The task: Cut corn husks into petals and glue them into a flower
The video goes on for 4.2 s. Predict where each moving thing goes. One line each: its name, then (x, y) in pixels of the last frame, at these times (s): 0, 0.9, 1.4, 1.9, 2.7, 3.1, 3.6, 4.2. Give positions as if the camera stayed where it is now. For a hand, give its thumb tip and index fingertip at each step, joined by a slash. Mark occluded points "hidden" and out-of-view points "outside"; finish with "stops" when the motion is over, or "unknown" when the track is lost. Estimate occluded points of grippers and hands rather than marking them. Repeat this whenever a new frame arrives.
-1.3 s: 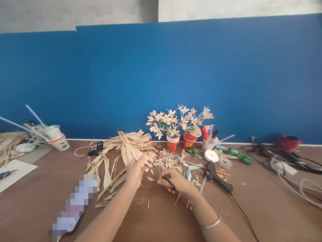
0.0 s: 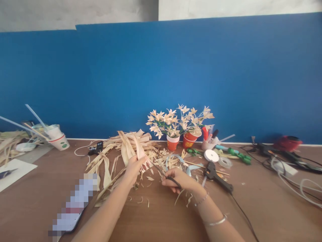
black-handled scissors: (166, 176) (166, 177) (166, 177) (166, 178) (168, 175) (165, 177) (155, 176) (155, 177)
pale pinkish corn husk piece: (141, 154) (143, 156) (142, 156) (143, 157) (143, 156) (136, 155) (136, 162) (136, 162)
left hand: (148, 157)/(147, 158) (151, 160)/(149, 160) (149, 161)/(148, 159) (151, 162)/(149, 160) (150, 159)/(150, 160) (144, 153)/(141, 154) (149, 157)/(147, 160) (149, 156)/(148, 160)
right hand: (161, 184)/(166, 187) (162, 186)/(166, 188) (163, 185)/(167, 189) (163, 186)/(165, 189) (164, 183)/(166, 184) (160, 184)/(162, 185) (147, 179)/(150, 180) (146, 177)/(151, 181)

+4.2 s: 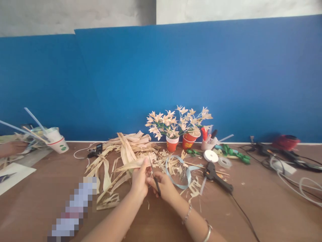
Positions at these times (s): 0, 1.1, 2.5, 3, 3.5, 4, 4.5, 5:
black-handled scissors: (154, 178) (172, 166) (157, 176) (158, 176) (161, 177) (162, 180) (162, 181) (162, 183)
pale pinkish corn husk piece: (135, 164) (152, 161) (140, 157) (141, 157) (141, 156) (143, 157) stops
left hand: (148, 158)/(148, 161) (158, 166)/(157, 169) (146, 155)/(145, 159) (145, 154)/(144, 159) (147, 154)/(145, 158) (150, 157)/(147, 163) (150, 158)/(147, 164) (148, 157)/(146, 162)
right hand: (146, 179)/(151, 183) (163, 165)/(167, 162) (151, 178)/(153, 183) (152, 179)/(156, 185) (155, 182)/(159, 187) (157, 186)/(161, 190) (158, 189)/(162, 192) (156, 191)/(160, 193)

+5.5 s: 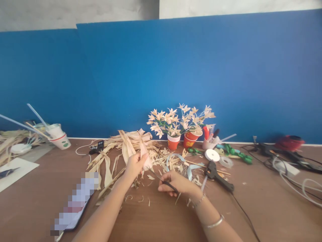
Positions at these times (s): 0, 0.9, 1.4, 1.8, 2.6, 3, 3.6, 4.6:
right hand: (158, 189)/(161, 191) (158, 189)/(163, 189) (158, 185)/(163, 186) (157, 185)/(163, 185) (156, 183)/(162, 183) (156, 183)/(162, 183) (162, 184)/(165, 186) (161, 186)/(165, 188)

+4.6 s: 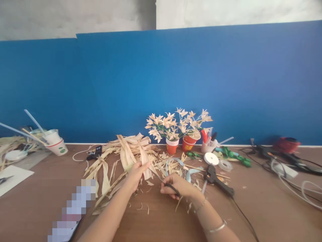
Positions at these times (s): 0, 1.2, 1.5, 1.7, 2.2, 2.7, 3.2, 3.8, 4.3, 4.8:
black-handled scissors: (164, 183) (171, 170) (173, 173) (173, 174) (173, 175) (174, 175) hidden hidden hidden hidden
pale pinkish corn husk piece: (145, 164) (142, 159) (134, 156) (130, 152) (131, 158) stops
left hand: (152, 163)/(151, 164) (146, 160)/(145, 157) (141, 161)/(134, 151) (143, 163)/(146, 155) (149, 174)/(152, 176) (153, 173)/(157, 175) (153, 173)/(157, 173) (156, 173)/(158, 175) (157, 174)/(158, 177) (155, 174)/(157, 178)
right hand: (160, 192)/(164, 194) (169, 174)/(170, 176) (175, 179)/(178, 171) (173, 178)/(179, 171) (172, 180)/(177, 172) (174, 182)/(174, 172) (162, 173)/(160, 177) stops

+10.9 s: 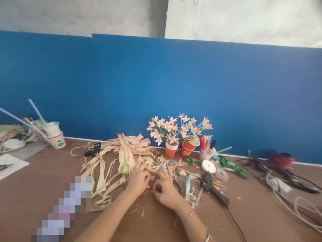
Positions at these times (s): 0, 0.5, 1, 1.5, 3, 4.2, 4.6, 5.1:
small corn husk petal: hidden (146, 185) (152, 178) (157, 173) (156, 176) hidden hidden hidden
left hand: (149, 176)/(151, 180) (143, 183)/(147, 185) (148, 181)/(152, 181) (152, 174)/(155, 173) (151, 175)/(151, 179) (151, 180)/(156, 175) (153, 179)/(157, 176) (153, 176)/(154, 178)
right hand: (157, 191)/(155, 193) (159, 181)/(155, 180) (155, 181)/(153, 181) (161, 173)/(160, 177) (160, 176)/(159, 180) (158, 177)/(156, 180) (160, 172)/(158, 178) (158, 176)/(157, 178)

